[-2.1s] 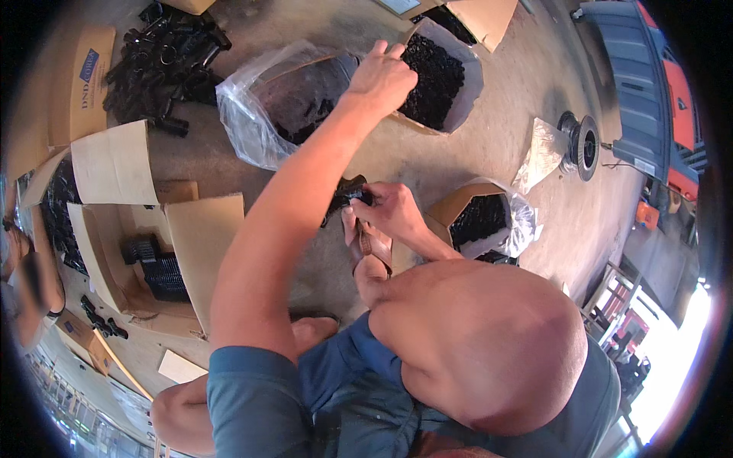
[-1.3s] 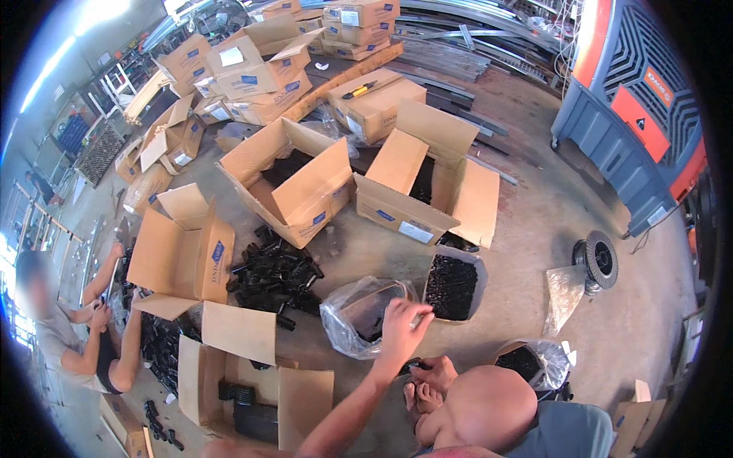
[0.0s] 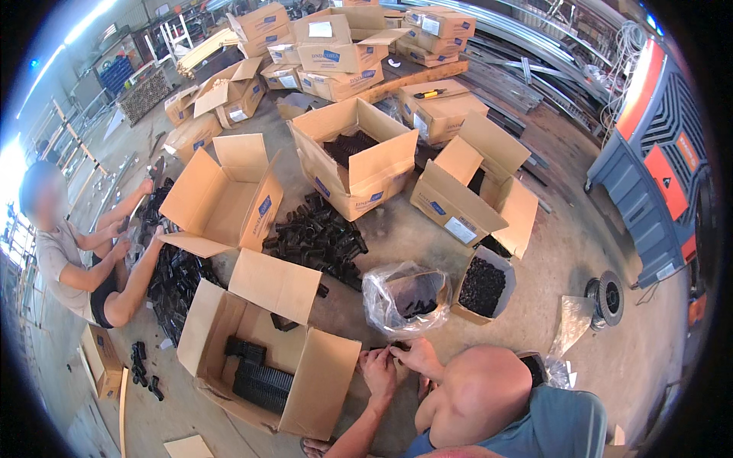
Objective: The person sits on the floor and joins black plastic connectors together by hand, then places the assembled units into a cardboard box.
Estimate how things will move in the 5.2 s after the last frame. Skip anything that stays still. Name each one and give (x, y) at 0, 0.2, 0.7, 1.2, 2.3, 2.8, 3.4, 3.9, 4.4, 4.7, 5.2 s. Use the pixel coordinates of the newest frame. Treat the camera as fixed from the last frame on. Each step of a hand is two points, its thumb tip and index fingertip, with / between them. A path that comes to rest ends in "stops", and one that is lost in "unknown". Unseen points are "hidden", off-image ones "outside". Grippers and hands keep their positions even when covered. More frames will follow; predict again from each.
left hand: (391, 354)/(390, 347) (388, 355)/(387, 348) (384, 353)/(382, 346) (382, 353)/(379, 348) (388, 349)/(388, 342) (392, 350)/(392, 342) (395, 347)/(393, 337) (393, 349)/(392, 337) (388, 352)/(376, 330) (384, 353)/(371, 332) (384, 351)/(369, 331)

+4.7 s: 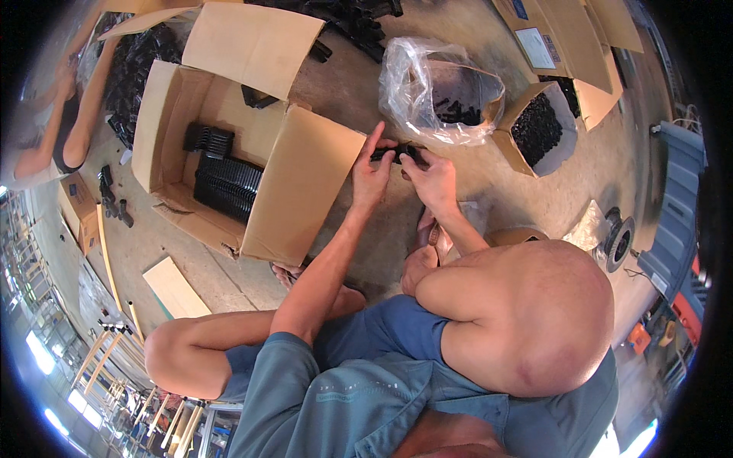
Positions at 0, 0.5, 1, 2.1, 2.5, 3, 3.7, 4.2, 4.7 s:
left hand: (392, 156)/(382, 122) (392, 153)/(379, 120) (392, 154)/(391, 144) (393, 157)/(394, 142) (392, 157)/(392, 139) (392, 159)/(397, 143) stops

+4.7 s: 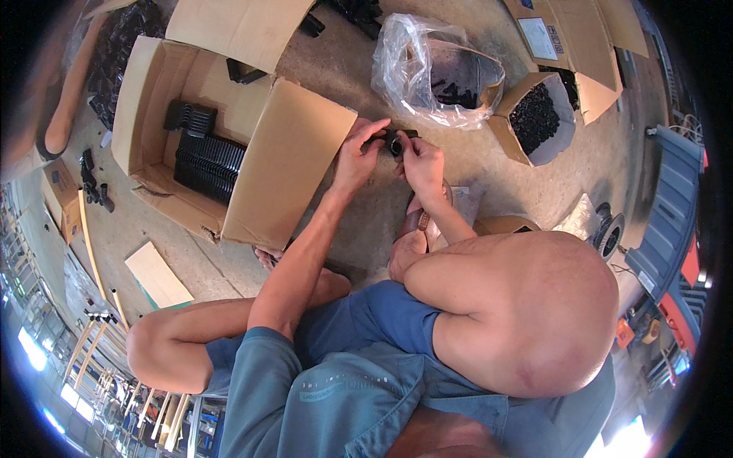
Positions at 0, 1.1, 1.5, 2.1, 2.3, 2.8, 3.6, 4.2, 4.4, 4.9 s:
black plastic pipe connector: (393, 141) (395, 140) (393, 141) (396, 138) (393, 139) (395, 136) (394, 132) (418, 80) outside (428, 27)
left hand: (380, 144)/(390, 121) (379, 145)/(390, 121) (378, 145)/(388, 119) (381, 145)/(387, 119) (375, 146)/(383, 120) (378, 144)/(384, 116) (379, 139)/(380, 129) (403, 89)/(403, 75) (404, 12)/outside (302, 83)/outside
right hand: (400, 136)/(398, 147) (400, 141)/(396, 149) (404, 140)/(397, 139) (407, 141)/(399, 139) (402, 142)/(396, 138) (402, 137)/(397, 137) (403, 132)/(398, 135) (452, 76)/(435, 82) outside/(457, 17) (589, 66)/(475, 82)

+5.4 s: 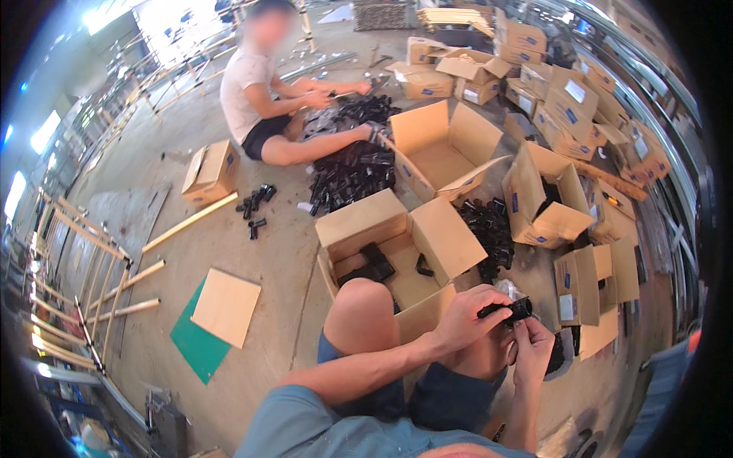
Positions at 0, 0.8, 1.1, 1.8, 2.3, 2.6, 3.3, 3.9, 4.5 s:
black plastic pipe connector: (515, 310) (519, 322) (510, 319) (504, 320) (500, 315) (500, 315) (497, 312) (496, 309) (505, 314)
left hand: (507, 315)/(507, 305) (506, 326)/(507, 316) (502, 318)/(500, 308) (495, 318)/(488, 310) (487, 317)/(483, 307) (491, 320)/(486, 308) (488, 322)/(482, 308) (485, 315)/(478, 305) (484, 315)/(480, 308)
right hand: (522, 323)/(513, 330) (522, 332)/(516, 333) (514, 329)/(508, 331) (512, 329)/(508, 331) (507, 322)/(505, 318) (506, 322)/(501, 318) (506, 314)/(501, 310) (508, 313)/(508, 303) (519, 315)/(516, 315)

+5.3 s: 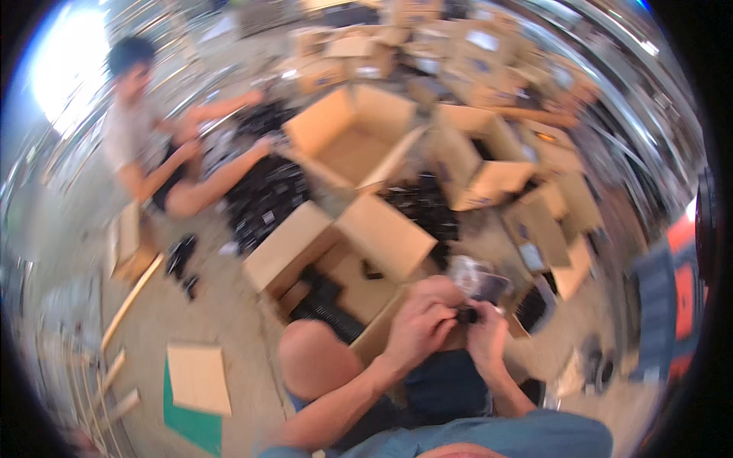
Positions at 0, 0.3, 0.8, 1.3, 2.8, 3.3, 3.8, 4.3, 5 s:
black plastic pipe connector: (464, 315) (457, 314) (463, 314) (459, 316) (465, 307) (462, 290) (421, 268) (425, 272) (439, 275)
left hand: (451, 322)/(448, 317) (445, 321)/(443, 317) (452, 321)/(448, 316) (447, 321)/(443, 318) (456, 325)/(455, 297) (457, 308)/(450, 289) (421, 266)/(423, 263) (430, 274)/(428, 263) (442, 280)/(441, 270)
right hand: (475, 313)/(470, 304) (467, 311)/(459, 311) (472, 309)/(465, 315) (470, 315)/(461, 312) (485, 295)/(480, 303) (487, 283)/(489, 267) (446, 255)/(437, 240) (449, 254)/(437, 236) (470, 259)/(460, 243)

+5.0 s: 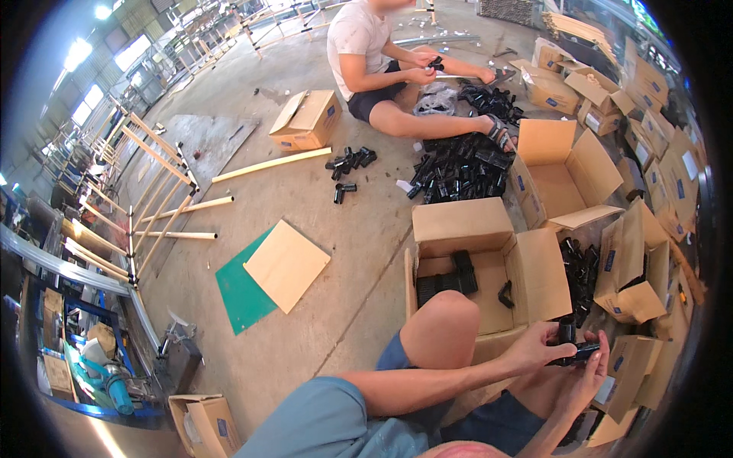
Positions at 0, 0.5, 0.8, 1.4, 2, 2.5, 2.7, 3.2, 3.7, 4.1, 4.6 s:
black plastic pipe connector: (572, 345) (571, 350) (571, 347) (570, 366) (593, 363) (582, 364) (583, 371) (574, 384) (577, 379) stops
left hand: (572, 351)/(575, 342) (569, 363)/(574, 347) (571, 355)/(575, 342) (566, 373)/(576, 355) (568, 371)/(583, 350) (572, 358)/(577, 348) (571, 361)/(575, 355) (567, 371)/(573, 364) (569, 371)/(572, 370) (565, 367)/(568, 365) (567, 363)/(571, 362)
right hand: (600, 351)/(601, 332) (596, 358)/(597, 341) (598, 357)/(598, 341) (595, 371)/(602, 362) (626, 366)/(637, 348) (605, 371)/(614, 358) (606, 378)/(616, 366) (578, 397)/(587, 386) (581, 391)/(585, 388) stops

